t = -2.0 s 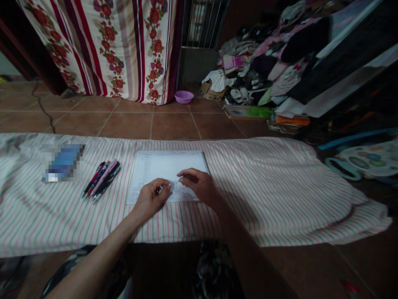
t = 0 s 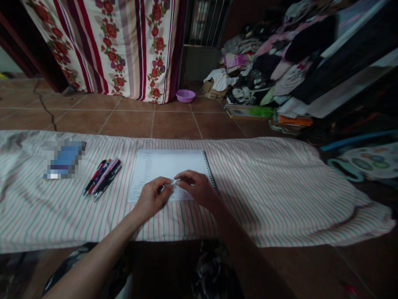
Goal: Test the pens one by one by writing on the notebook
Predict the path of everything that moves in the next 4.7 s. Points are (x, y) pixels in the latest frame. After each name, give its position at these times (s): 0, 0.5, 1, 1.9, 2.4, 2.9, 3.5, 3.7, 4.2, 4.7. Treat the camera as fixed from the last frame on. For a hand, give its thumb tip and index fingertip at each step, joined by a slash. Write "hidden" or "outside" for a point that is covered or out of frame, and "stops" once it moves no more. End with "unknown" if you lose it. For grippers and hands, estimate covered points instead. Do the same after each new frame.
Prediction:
left hand: (172, 187)/(173, 187) (172, 187)/(174, 185) (173, 187)/(172, 179) (173, 187)/(175, 185) (172, 189)/(167, 182) (173, 189)/(169, 183) (170, 189)/(166, 183) (169, 188)/(165, 182) (170, 191)/(167, 184) (170, 191)/(170, 184)
right hand: (177, 182)/(175, 181) (176, 182)/(175, 183) (175, 183)/(175, 185) (178, 179)/(172, 187) (175, 185)/(171, 185) (175, 180)/(174, 188) (172, 184)/(175, 193) (172, 185)/(168, 182) (171, 183)/(175, 195) (169, 188)/(172, 188)

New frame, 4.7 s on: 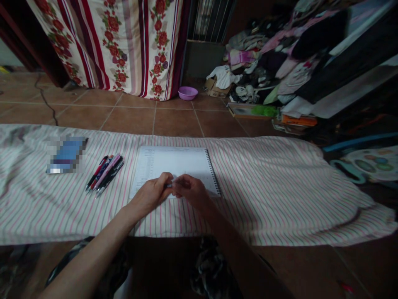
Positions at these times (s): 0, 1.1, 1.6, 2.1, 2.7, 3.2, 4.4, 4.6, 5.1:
pale green and blue pen: (170, 183) (162, 175) (160, 174) (160, 174) (160, 174) (160, 173) (176, 173) (213, 164) (202, 166)
left hand: (172, 188)/(172, 182) (166, 175)/(166, 175) unknown
right hand: (171, 185)/(174, 186) (180, 174)/(180, 175) (179, 174)/(177, 172) (178, 175)/(176, 173) (179, 174)/(176, 174) (178, 170)/(177, 171) (182, 169)/(181, 163) (193, 162)/(188, 162) (197, 162)/(191, 165)

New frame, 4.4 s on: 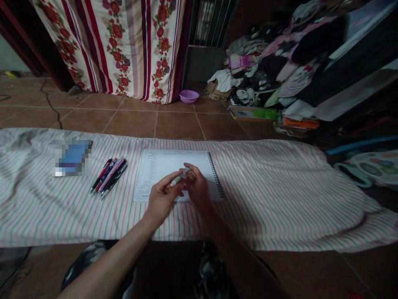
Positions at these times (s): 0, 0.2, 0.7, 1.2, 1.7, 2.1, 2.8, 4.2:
pale green and blue pen: (179, 177) (215, 167) (206, 170) (193, 181) (186, 185) (187, 187) (198, 177) (213, 166)
left hand: (186, 186)/(184, 174) (188, 196)/(182, 172) (182, 193)/(186, 188) (190, 199)/(191, 179) (187, 197)/(187, 180) (191, 201)/(191, 181) (191, 205)/(187, 176) (181, 201)/(186, 196)
right hand: (185, 173)/(184, 166) (195, 166)/(190, 166) (200, 165)/(194, 169) (185, 178)/(182, 168) (183, 178)/(179, 166) (181, 180)/(179, 165) (188, 171)/(183, 164) (202, 168)/(199, 173)

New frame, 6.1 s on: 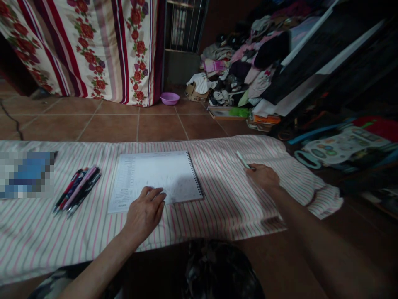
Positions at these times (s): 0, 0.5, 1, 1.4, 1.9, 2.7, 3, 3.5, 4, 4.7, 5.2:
black patterned pen: (86, 193) (86, 193) (86, 193) (86, 193) (82, 183) (95, 180) (112, 175) (127, 174) (136, 173) stops
left hand: (162, 202)/(166, 196) (162, 202)/(167, 196) (150, 195)/(155, 192) (105, 188)/(111, 183) (91, 193)/(97, 191) (98, 172)/(99, 171) (113, 171)/(110, 172) (131, 175)/(129, 172) (141, 176)/(139, 172) (145, 175)/(142, 171) (146, 175)/(144, 171)
right hand: (246, 169)/(249, 167) (241, 168)/(243, 168) (193, 158)/(193, 156) (154, 176)/(152, 174) (150, 177)/(147, 176) (150, 175)/(147, 174) (146, 179)/(144, 175) (152, 173)/(152, 172) (158, 167)/(157, 168) (161, 168)/(159, 168) (161, 167)/(160, 171)

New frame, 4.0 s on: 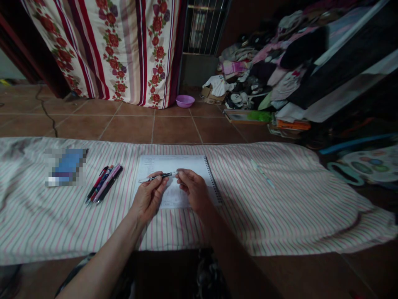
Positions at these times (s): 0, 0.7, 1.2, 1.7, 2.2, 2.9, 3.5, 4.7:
right hand: (179, 172)/(177, 172) (182, 173)/(179, 172) (182, 171)/(180, 175) (183, 173)/(182, 174) (184, 169)/(182, 176) stops

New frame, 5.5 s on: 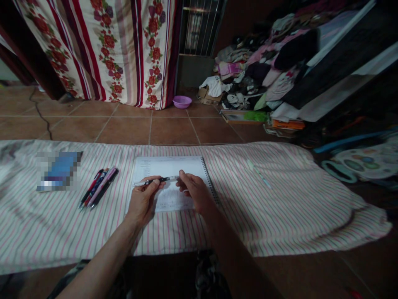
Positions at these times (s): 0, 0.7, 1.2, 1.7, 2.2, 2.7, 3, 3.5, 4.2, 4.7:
right hand: (179, 170)/(178, 181) (181, 170)/(175, 177) (175, 175)/(175, 181) (178, 174)/(178, 179) (178, 173)/(176, 174) (177, 174)/(176, 173) (175, 175)/(173, 172) (176, 175)/(173, 170) (180, 170)/(179, 167) (190, 168)/(188, 164)

